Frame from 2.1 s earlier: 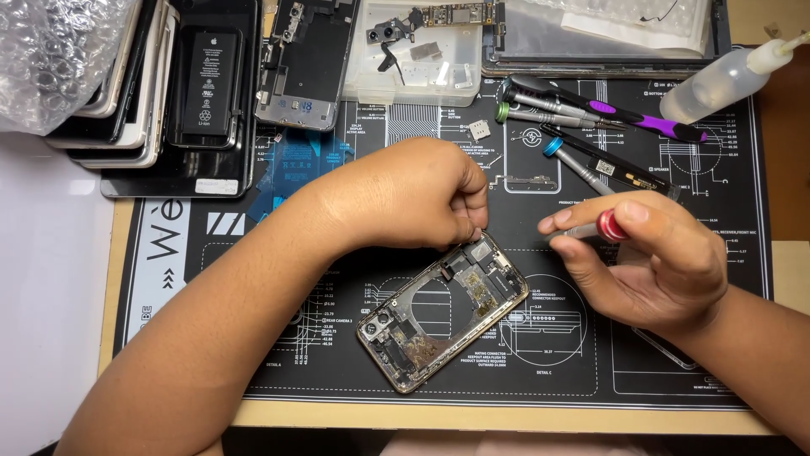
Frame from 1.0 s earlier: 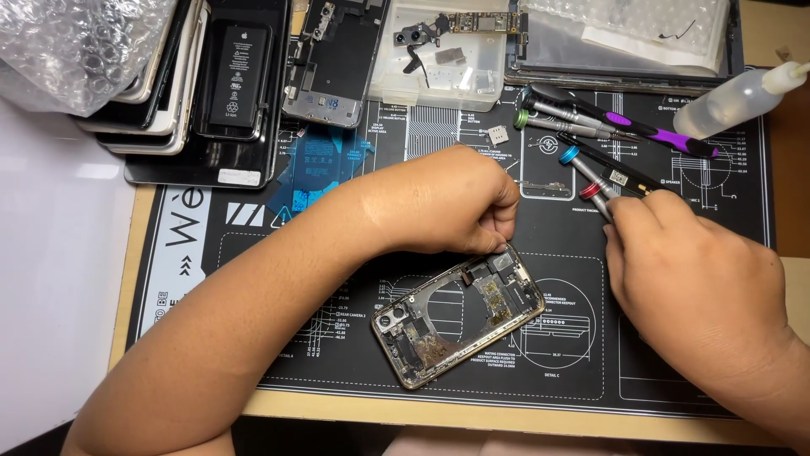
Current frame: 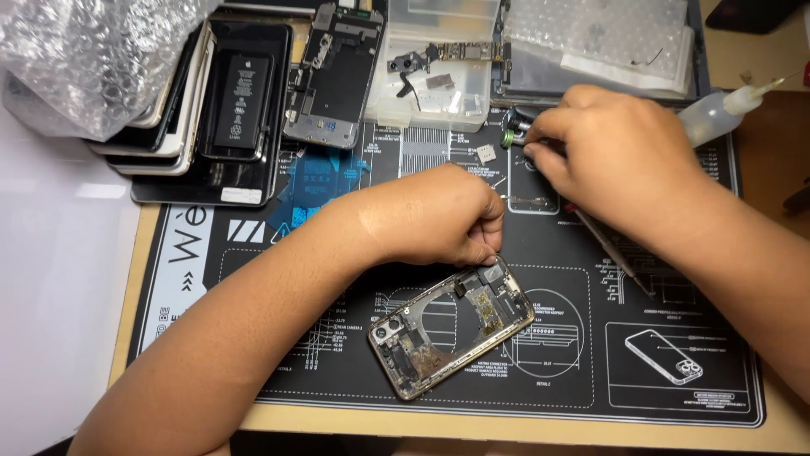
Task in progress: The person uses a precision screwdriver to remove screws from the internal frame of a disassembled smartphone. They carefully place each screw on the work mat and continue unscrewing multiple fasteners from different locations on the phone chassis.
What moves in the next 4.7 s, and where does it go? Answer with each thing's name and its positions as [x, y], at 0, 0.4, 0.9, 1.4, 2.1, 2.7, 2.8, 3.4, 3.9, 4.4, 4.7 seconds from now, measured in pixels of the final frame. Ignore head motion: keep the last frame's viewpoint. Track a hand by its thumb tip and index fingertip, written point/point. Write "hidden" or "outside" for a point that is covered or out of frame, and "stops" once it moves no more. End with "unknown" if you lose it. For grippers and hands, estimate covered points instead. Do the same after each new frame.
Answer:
green-capped precision screwdriver: [521, 141] [524, 150] [592, 98] [568, 265] [543, 247] [542, 244] [541, 251] [529, 242] [529, 244] [532, 243] [537, 248]
right hand: [536, 151]/[539, 142] [523, 158]/[536, 149] [598, 107]/[600, 79] [556, 279]/[615, 263] [524, 257]/[567, 217] [524, 255]/[564, 215] [519, 261]/[561, 223] [519, 249]/[550, 203] [514, 256]/[557, 209] [525, 255]/[563, 202] [528, 260]/[570, 210]

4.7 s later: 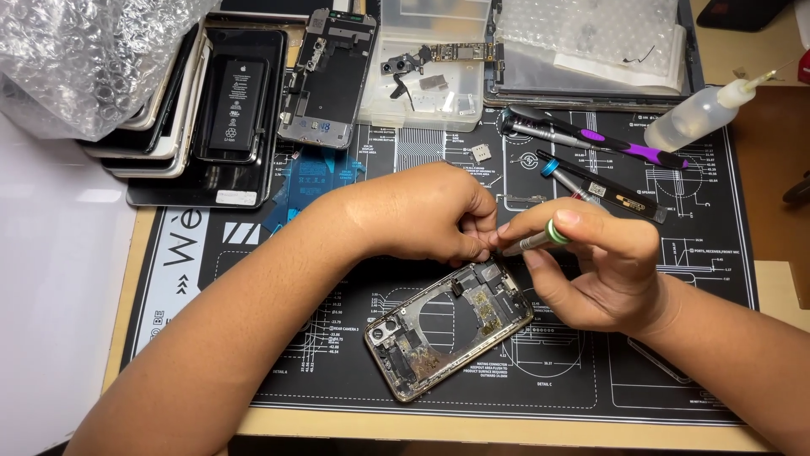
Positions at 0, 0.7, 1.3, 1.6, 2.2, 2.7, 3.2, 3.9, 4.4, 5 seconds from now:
green-capped precision screwdriver: [530, 242] [532, 241] [531, 237] [538, 230] [561, 230] [571, 177] [557, 174] [555, 172] [578, 178] [573, 286]
left hand: [482, 253]/[475, 255] [476, 248]/[482, 256] [481, 249]/[480, 254] [478, 248]/[481, 255] [476, 250]/[482, 257] [472, 249]/[481, 256] [473, 192]/[470, 193] [452, 202]/[461, 213] [448, 203]/[455, 214] [486, 264]/[473, 250]
right hand: [523, 256]/[563, 203] [514, 265]/[578, 216] [519, 259]/[568, 214] [525, 250]/[581, 202] [550, 243]/[620, 206] [564, 191]/[626, 148] [546, 188]/[612, 151] [542, 185]/[606, 148] [566, 183]/[646, 155] [563, 287]/[626, 274]

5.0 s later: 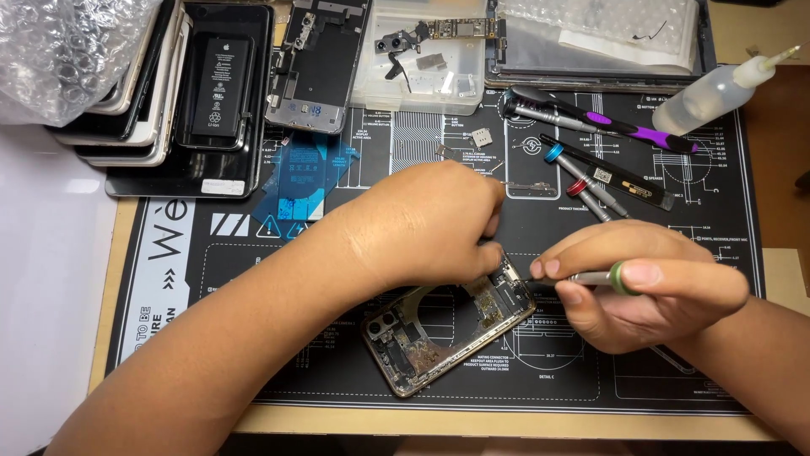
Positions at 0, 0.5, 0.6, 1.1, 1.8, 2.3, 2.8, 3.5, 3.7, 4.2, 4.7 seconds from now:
green-capped precision screwdriver: [582, 279] [572, 274] [569, 272] [553, 255] [538, 259] [549, 270] [543, 265] [589, 209] [606, 152] [581, 151] [569, 171]
left hand: [488, 254]/[474, 239] [458, 246]/[486, 245] [462, 249]/[485, 245] [458, 244]/[484, 245] [461, 244]/[485, 248] [455, 246]/[471, 244] [456, 251]/[466, 246] stops
right hand: [570, 279]/[642, 267] [559, 277]/[616, 262] [552, 274]/[616, 249] [539, 265]/[593, 236] [524, 268]/[579, 243] [529, 283]/[597, 261] [549, 272]/[578, 257] [581, 224]/[671, 186] [607, 159]/[690, 121] [587, 158]/[640, 119] [562, 170]/[553, 167]

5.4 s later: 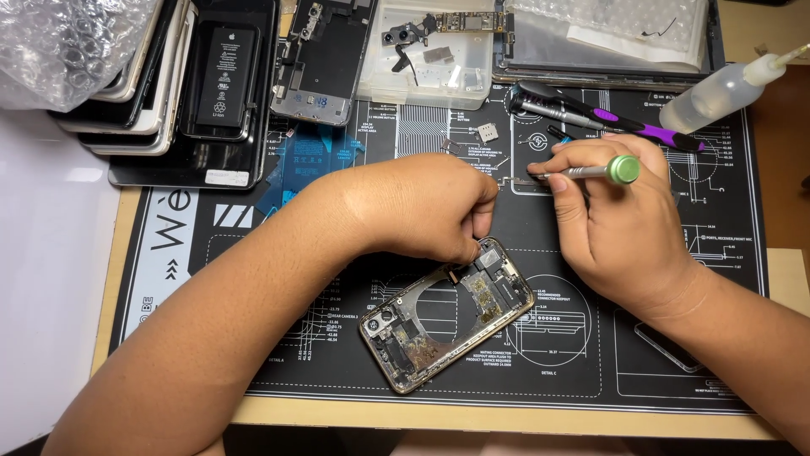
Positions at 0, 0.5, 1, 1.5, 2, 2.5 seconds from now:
green-capped precision screwdriver: [581, 172] [604, 183] [574, 244] [546, 284] [594, 291] [529, 292]
left hand: [462, 250]/[471, 242] [460, 248]/[470, 241] [456, 249]/[471, 240] [469, 262]/[474, 238] [481, 266]/[473, 246] [483, 267]/[473, 246]
right hand: [558, 175]/[546, 167] [571, 176]/[566, 175] [544, 257]/[675, 207] [524, 293]/[576, 280] [572, 273]/[538, 246] [499, 278]/[512, 255]

